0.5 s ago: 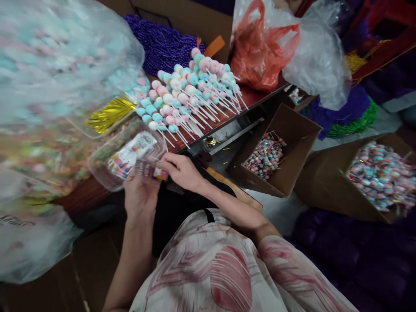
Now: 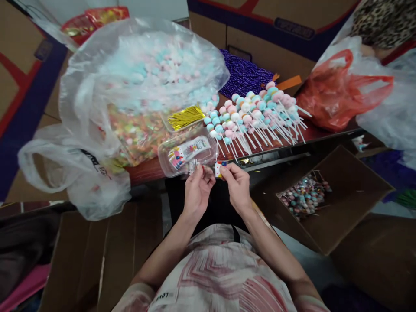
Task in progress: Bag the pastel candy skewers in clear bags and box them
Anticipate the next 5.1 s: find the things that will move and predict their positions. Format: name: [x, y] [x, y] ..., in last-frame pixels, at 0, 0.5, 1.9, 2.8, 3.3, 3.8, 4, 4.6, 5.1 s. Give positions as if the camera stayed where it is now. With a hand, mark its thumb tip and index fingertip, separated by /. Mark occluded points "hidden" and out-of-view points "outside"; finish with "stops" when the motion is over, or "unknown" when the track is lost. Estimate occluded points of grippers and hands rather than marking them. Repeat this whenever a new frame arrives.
small clear printed candy bag: [214, 171] [201, 166] [183, 147] [185, 148] [184, 147] [186, 149] [186, 150] [183, 147] [189, 145]
pink, white and orange candy skewer: hidden hidden [234, 122] [214, 149] [210, 153] [205, 156] [202, 158] [200, 156] [196, 151]
left hand: [205, 165]/[205, 170] [193, 159]/[190, 164] [174, 138]/[176, 143] [167, 134]/[172, 144] [167, 134]/[173, 145] [169, 138]/[173, 146] [171, 138]/[175, 147] [185, 139]/[188, 145] [193, 141]/[197, 147]
right hand: [221, 167]/[223, 178] [207, 161]/[216, 172] [240, 129]/[238, 134] [235, 160]/[229, 162] [230, 165]/[225, 168] [226, 166]/[221, 169] [223, 167]/[218, 170] [215, 169]/[214, 174] [206, 164]/[209, 172]

